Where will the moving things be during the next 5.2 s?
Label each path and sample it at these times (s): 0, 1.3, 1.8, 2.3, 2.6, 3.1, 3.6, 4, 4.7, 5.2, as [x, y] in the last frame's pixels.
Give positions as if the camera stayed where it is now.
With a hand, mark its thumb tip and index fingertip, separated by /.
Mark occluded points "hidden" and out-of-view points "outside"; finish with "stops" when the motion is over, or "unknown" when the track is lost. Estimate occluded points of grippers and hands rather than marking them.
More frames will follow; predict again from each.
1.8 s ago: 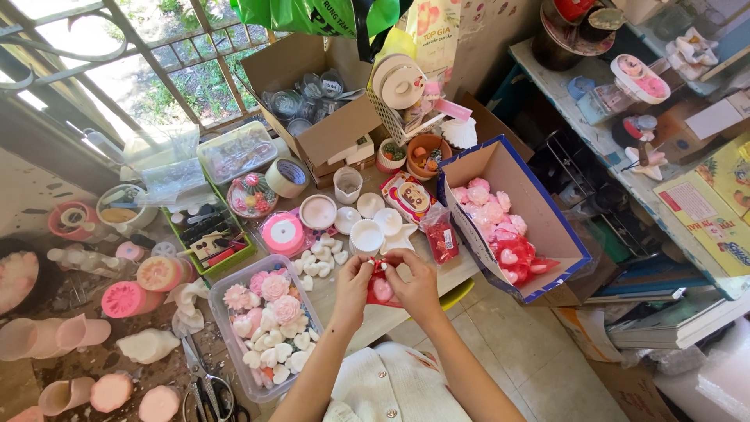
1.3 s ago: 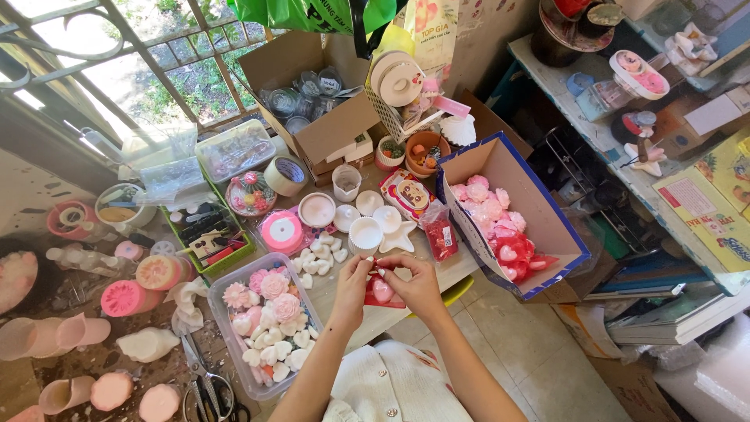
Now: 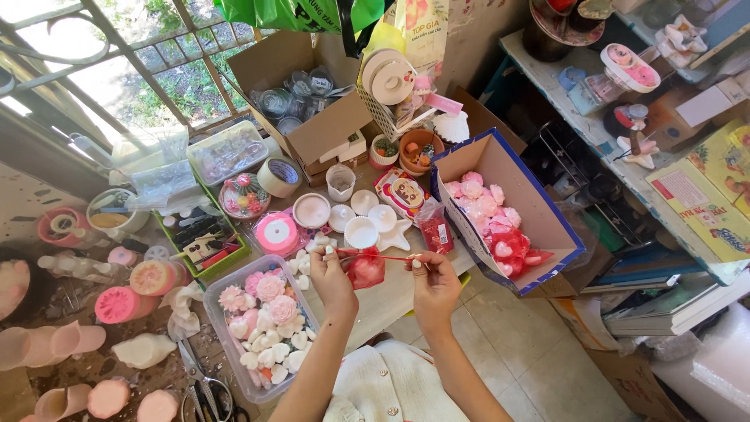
clear plastic pack of red pouches: [435, 231] [435, 231] [430, 235] [389, 245] [398, 248] [415, 245] [401, 233] [443, 252] [445, 240] [445, 240]
red organza pouch: hidden hidden hidden hidden hidden hidden [446, 250] [414, 252] [350, 257] [320, 291]
left hand: [329, 246]/[336, 248] [309, 252]/[306, 243] [304, 275]/[305, 269] [371, 253]/[378, 248] [389, 262]/[390, 249] [396, 253]/[399, 241] [395, 246]/[395, 240] [333, 254]/[330, 242] [343, 262]/[346, 269] [343, 306]/[290, 273]
right hand: [415, 261]/[418, 258] [525, 239]/[553, 223] [428, 229]/[421, 224] [432, 256]/[426, 247] [420, 262]/[422, 252] [460, 261]/[460, 255] [443, 259]/[440, 251] [435, 229]/[436, 220] [380, 251]/[387, 225] [339, 286]/[332, 281]

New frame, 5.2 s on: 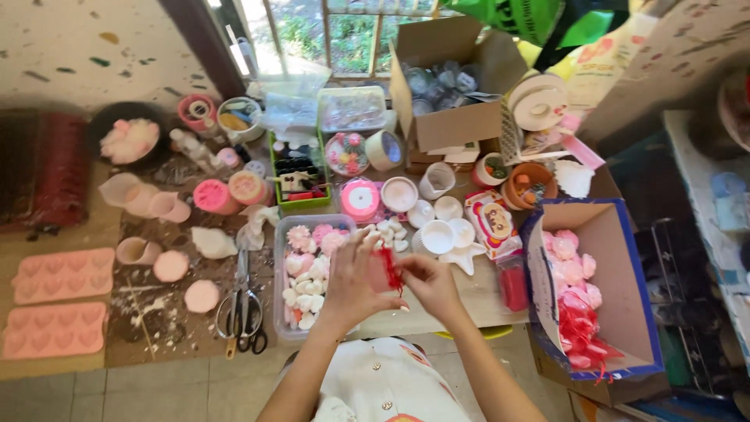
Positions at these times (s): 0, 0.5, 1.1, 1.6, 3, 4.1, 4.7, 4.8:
red organza pouch: [386, 271] [250, 262] [245, 261] [335, 247] [409, 260] [418, 275] stops
small white wax heart: hidden hidden [294, 248] [332, 243] [404, 254] hidden hidden hidden
left hand: [403, 295]/[372, 242] [271, 269]/[244, 250] [264, 261]/[230, 245] [353, 245]/[327, 229] [388, 219]/[391, 226] [420, 253]/[419, 246] [419, 248]/[425, 241] [422, 249]/[427, 247]
right hand: [402, 274]/[397, 267] [311, 253]/[310, 248] [292, 249]/[298, 243] [334, 248]/[344, 237] [456, 265]/[450, 268] [425, 261]/[428, 246] [432, 251]/[429, 250] [432, 251]/[429, 250]

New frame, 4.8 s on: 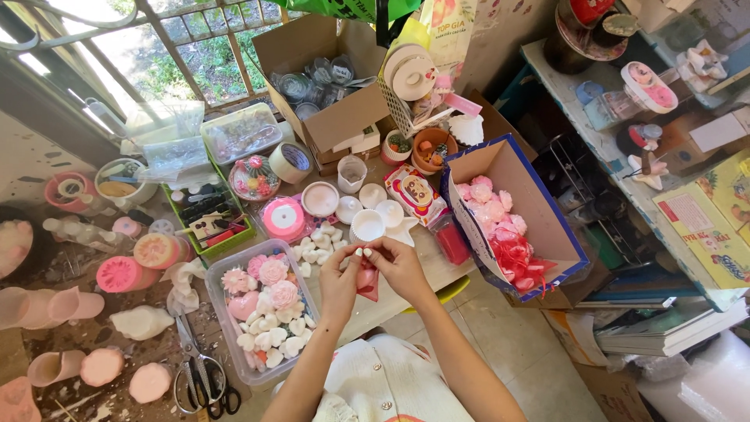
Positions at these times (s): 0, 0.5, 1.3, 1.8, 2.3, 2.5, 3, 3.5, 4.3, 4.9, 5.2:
red organza pouch: [367, 278] [370, 276] [373, 279] [369, 277] [369, 259] [374, 239] [366, 221] [360, 225] [375, 238] [513, 244] [542, 244]
small white wax heart: hidden hidden hidden hidden [365, 257] [370, 238] [362, 222] [356, 227] hidden hidden hidden
left hand: [358, 251]/[363, 248] [359, 249]/[364, 244] [364, 252]/[369, 248] [368, 253]/[367, 248] [362, 234]/[365, 229] [366, 214]/[370, 209] [345, 192]/[349, 193] [319, 196]/[323, 200] [362, 207]/[362, 209] [370, 218]/[369, 209] [274, 236]/[266, 227]
right hand: [368, 250]/[365, 249] [371, 249]/[368, 250] [378, 242]/[379, 236] [378, 253]/[371, 245] [378, 244]/[374, 234] [382, 224]/[381, 213] [412, 213]/[412, 206] [420, 221]/[421, 217] [374, 263]/[387, 221] [499, 238]/[502, 233] [538, 246]/[547, 239]

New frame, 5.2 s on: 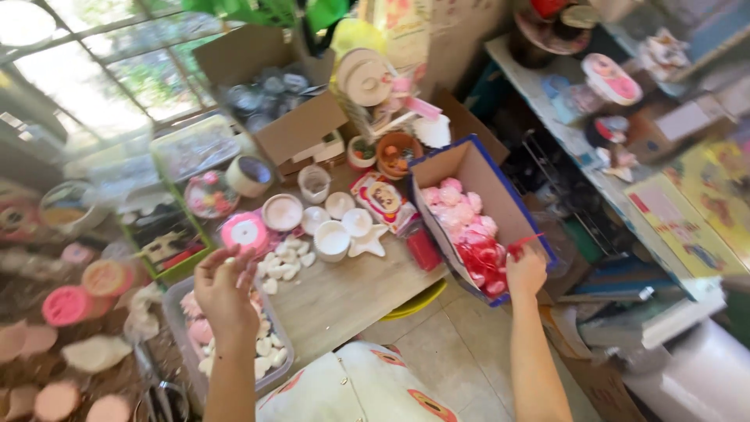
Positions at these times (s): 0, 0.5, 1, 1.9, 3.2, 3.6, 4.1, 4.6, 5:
clear plastic pack of red pouches: [421, 246] [419, 239] [363, 264] [367, 285] hidden [411, 245] stops
red organza pouch: hidden hidden hidden hidden [409, 255] [298, 279] [196, 313] [143, 354] [137, 358]
left hand: [233, 262]/[225, 253] [45, 374]/[67, 370] [343, 304]/[298, 260] [374, 293]/[356, 255] [401, 248]/[406, 242] [310, 279]/[298, 280] [234, 320]/[133, 290] [163, 348]/[114, 348] [157, 338]/[103, 354]
right hand: [512, 253]/[520, 245] [412, 255]/[432, 239] [378, 283]/[380, 280] [385, 280]/[385, 272] [421, 263]/[431, 242] [317, 274]/[307, 256] [211, 312]/[211, 309] [237, 325]/[224, 315] [244, 323]/[222, 309]

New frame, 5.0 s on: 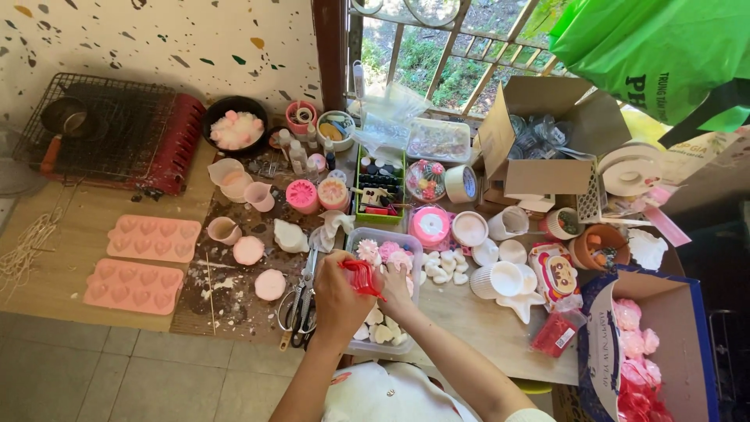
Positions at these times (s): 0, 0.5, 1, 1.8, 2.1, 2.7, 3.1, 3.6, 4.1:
red organza pouch: [362, 278] [416, 278] [464, 283] [475, 319] [486, 316] [496, 310] [498, 307] [493, 305] [487, 303]
small white wax heart: hidden [456, 270] [477, 283] [480, 289] [494, 295] [503, 299] [501, 307] [495, 308] [487, 301]
left hand: [377, 272]/[350, 260] [427, 280]/[404, 258] [476, 280]/[459, 265] [483, 310]/[487, 269] [494, 299]/[491, 256] [479, 270]/[491, 274] [490, 277]/[493, 276] [476, 266]/[480, 268] [452, 254]/[455, 258]
right hand: [379, 291]/[372, 269] [467, 276]/[475, 258] [488, 286]/[496, 282] [495, 284]/[498, 290] [509, 291]/[508, 290] [529, 281]/[529, 281] [544, 292]/[537, 287] [536, 297]/[531, 293] [562, 307]/[551, 306]

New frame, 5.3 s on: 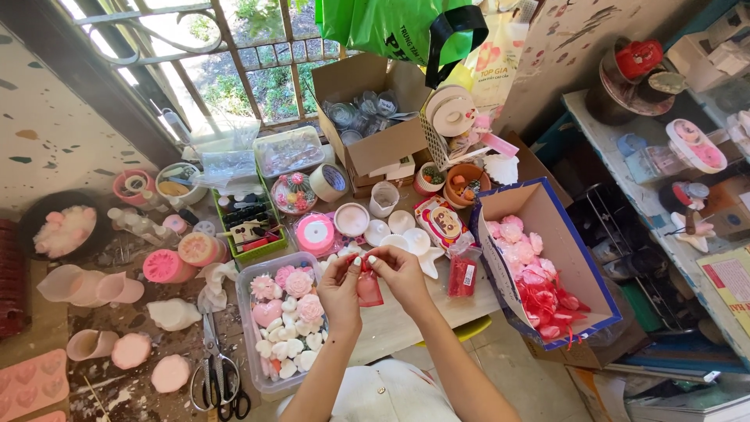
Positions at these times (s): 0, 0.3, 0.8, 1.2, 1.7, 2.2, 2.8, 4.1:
red organza pouch: [368, 286] [370, 291] [376, 297] [395, 283] [398, 288] [392, 288] [359, 290] [372, 294]
small white wax heart: hidden hidden hidden hidden [400, 293] [398, 292] [362, 292] [375, 297]
left hand: [356, 264]/[355, 255] [361, 266]/[361, 258] [362, 271]/[366, 265] [399, 288]/[396, 269] [382, 273]/[387, 254] [378, 263]/[381, 264] [342, 272]/[349, 268] [354, 271]/[357, 270]
right hand: [372, 260]/[369, 256] [367, 263]/[368, 253] [372, 258]/[372, 259] [395, 236]/[392, 237] [401, 258]/[398, 257] [397, 263]/[394, 260] [364, 273]/[352, 257] [370, 279]/[370, 262]

